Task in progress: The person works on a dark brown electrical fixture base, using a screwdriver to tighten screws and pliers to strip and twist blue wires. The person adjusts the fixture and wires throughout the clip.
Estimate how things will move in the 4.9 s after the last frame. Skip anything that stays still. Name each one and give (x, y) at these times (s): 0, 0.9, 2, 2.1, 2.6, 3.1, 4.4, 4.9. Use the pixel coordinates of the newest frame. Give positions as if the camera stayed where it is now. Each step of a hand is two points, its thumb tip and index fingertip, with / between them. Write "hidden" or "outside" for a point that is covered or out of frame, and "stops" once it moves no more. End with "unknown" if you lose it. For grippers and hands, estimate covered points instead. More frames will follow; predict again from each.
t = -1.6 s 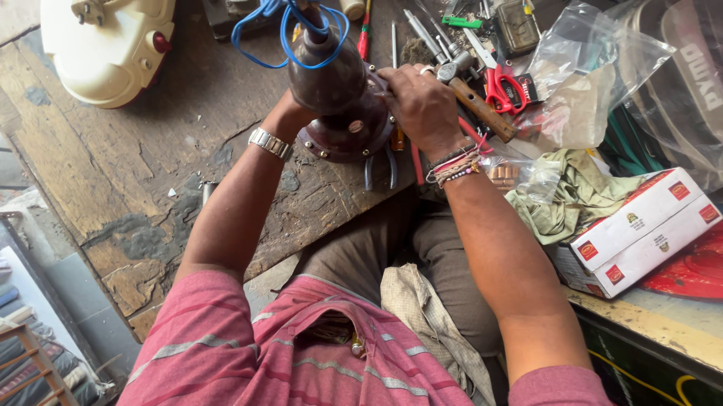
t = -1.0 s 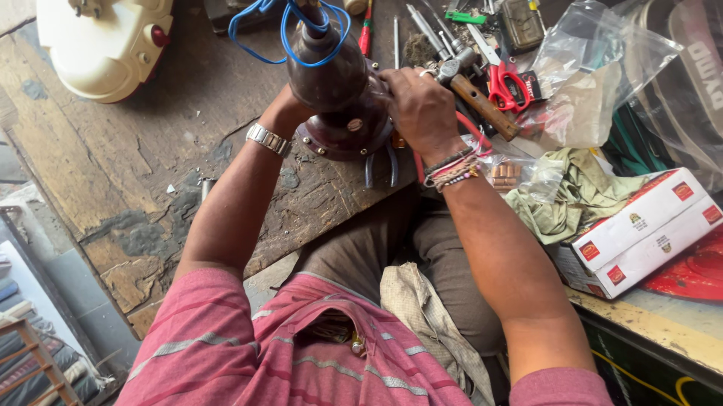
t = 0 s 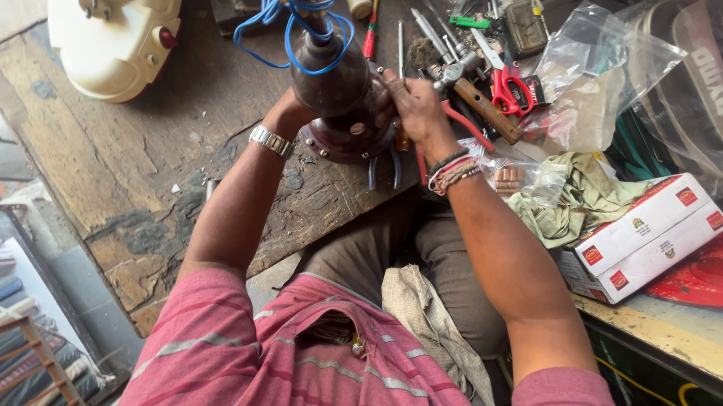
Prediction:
dark brown fixture base: (340, 99) (340, 97) (336, 96) (335, 96) (336, 97) (336, 93) (337, 95) (315, 90)
blue wires: (287, 35) (288, 31) (286, 28) (284, 29) (282, 30) (279, 23) (281, 26) (263, 19)
left hand: (351, 99)/(356, 75) (352, 100)/(356, 77) (354, 99)/(371, 48) (356, 97)/(371, 53) (357, 99)/(374, 58) (351, 101)/(374, 42) (357, 104)/(383, 44) (301, 57)/(300, 49)
right hand: (385, 76)/(379, 102) (378, 90)/(380, 82) (367, 109)/(358, 99) (363, 108)/(356, 100) (360, 103)/(363, 95) (354, 90)/(382, 79) (354, 90)/(380, 78) (355, 88)/(381, 69)

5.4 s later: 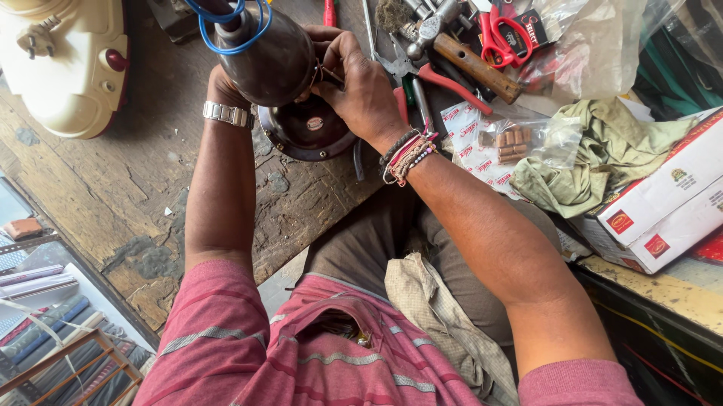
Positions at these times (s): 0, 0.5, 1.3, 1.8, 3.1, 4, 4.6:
small green-handled screwdriver: (333, 77) (333, 78) (334, 79) hidden (348, 92) stops
left hand: (257, 63)/(255, 50) (263, 58)/(261, 31) (310, 96)/(326, 27) (301, 78)/(318, 42) (304, 78)/(299, 55) (314, 65)/(307, 47) (312, 65)/(307, 51)
right hand: (313, 84)/(335, 61) (311, 84)/(332, 65) (308, 84)/(337, 69) (305, 90)/(339, 76) (347, 105)/(342, 84) (345, 100)/(343, 82) (353, 87)/(350, 75)

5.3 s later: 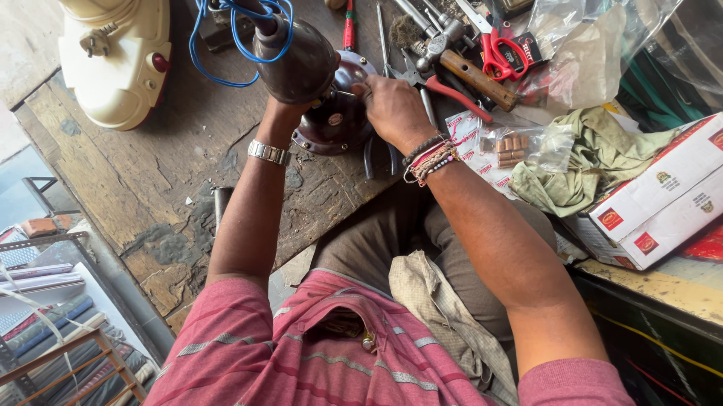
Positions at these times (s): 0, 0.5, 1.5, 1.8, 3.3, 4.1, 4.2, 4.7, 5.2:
dark brown fixture base: (316, 88) (315, 88) (316, 91) (317, 90) (306, 98) (320, 116) stops
small green-handled screwdriver: (358, 96) (361, 97) (349, 112) hidden (350, 85) (417, 63) (419, 64) (444, 98) (438, 99)
blue wires: (237, 41) (237, 42) (238, 33) (238, 32) (238, 39) (258, 61) stops
left hand: (333, 73)/(326, 59) (331, 71)/(322, 61) (319, 86)/(314, 63) (320, 84)/(318, 61) (330, 105)/(341, 42) (282, 116)/(275, 88) (278, 126)/(274, 106) (309, 100)/(280, 72) (266, 97)/(222, 80)
right hand: (359, 92)/(366, 94) (351, 95)/(362, 78) (344, 106)/(346, 105) (348, 116)/(345, 105) (337, 96)/(339, 98) (396, 61)/(398, 60) (396, 62)/(398, 59) (431, 98)/(432, 75) (429, 102)/(430, 76)

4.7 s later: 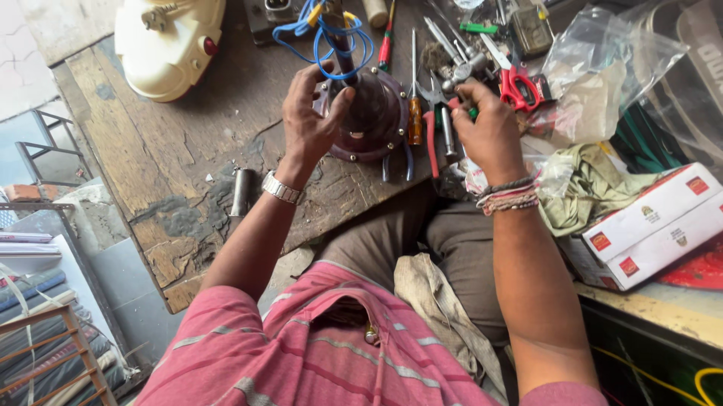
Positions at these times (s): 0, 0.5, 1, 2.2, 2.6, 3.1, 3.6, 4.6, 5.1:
small green-handled screwdriver: (467, 109) (460, 111) (452, 111) (415, 120) (425, 112) (417, 116) (424, 117) (435, 112) (412, 124)
blue wires: (321, 47) (321, 47) (311, 59) (326, 63) (329, 61) (326, 59) (331, 59) stops
yellow wire sleeve: hidden hidden hidden (389, 132) (389, 109) (381, 113) (383, 109) stops
left hand: (350, 89)/(330, 59) (312, 80)/(274, 56) (290, 90)/(292, 86) (383, 138)/(381, 128) (378, 127)/(378, 120) (383, 119)/(381, 113) (385, 115)/(388, 111) (385, 112)/(391, 112) (390, 132)/(387, 126)
right hand: (455, 108)/(459, 88) (452, 111)/(456, 89) (452, 119)/(453, 97) (390, 119)/(390, 125) (396, 115)/(397, 106) (387, 119)/(384, 111) (392, 114)/(396, 108) (406, 109)/(406, 107) (392, 121)/(394, 114)

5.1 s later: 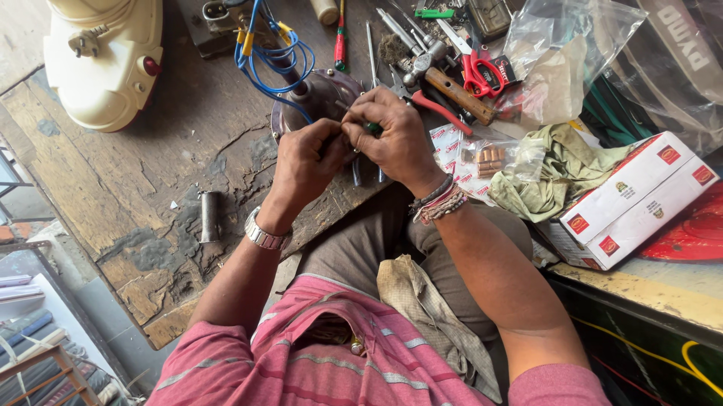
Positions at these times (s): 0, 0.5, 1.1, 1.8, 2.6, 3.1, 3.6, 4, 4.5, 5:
small green-handled screwdriver: (368, 126) (380, 118) (374, 112) (420, 88) (385, 112) (421, 95) (401, 108) (371, 126) (381, 114) (422, 85)
blue wires: (271, 68) (269, 67) (267, 67) (266, 70) (263, 69) (270, 69) (268, 74) (271, 80) (269, 83) (266, 71)
yellow wire sleeve: (343, 116) (345, 118) (343, 115) (339, 124) (340, 117) (316, 118) (293, 140) (323, 142) hidden hidden
left hand: (347, 137)/(344, 131) (343, 124)/(344, 120) (341, 122)/(338, 121) (331, 131)/(330, 129) (332, 128)/(329, 123) (305, 121)/(304, 113) (284, 143)/(282, 136) (316, 145)/(314, 139) (242, 210)/(238, 225) (259, 185)/(254, 193)
right hand: (347, 127)/(348, 118) (353, 122)/(349, 118) (350, 106)/(350, 111) (388, 74)/(386, 80) (350, 106)/(352, 103) (381, 89)/(381, 85) (367, 111)/(362, 100) (345, 142)/(340, 125) (355, 119)/(360, 111) (413, 91)/(418, 68)

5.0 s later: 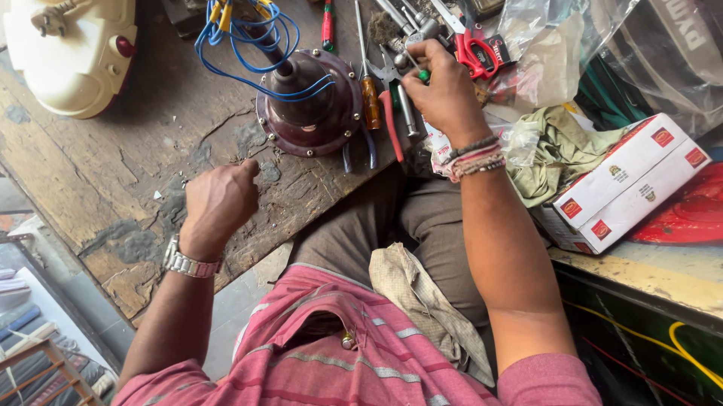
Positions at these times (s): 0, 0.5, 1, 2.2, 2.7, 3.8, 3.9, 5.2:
small green-handled screwdriver: (420, 73) (386, 99) (368, 98) stops
red-handled scissors: (468, 42) (468, 42) (468, 42) (471, 47) (433, 38) (375, 81) (376, 78) (379, 68)
left hand: (250, 178)/(245, 187) (309, 186)/(294, 185) (315, 182)/(314, 174) (322, 92)/(316, 75) (329, 94)/(326, 86) (346, 52)/(341, 36) (349, 54)/(344, 39) (336, 43)/(343, 51)
right hand: (408, 78)/(413, 54) (394, 103)/(394, 80) (423, 66)/(424, 61) (476, 61)/(487, 53) (407, 80)/(443, 16) (372, 156)/(391, 55) (368, 143)/(389, 59) (357, 128)/(379, 42)

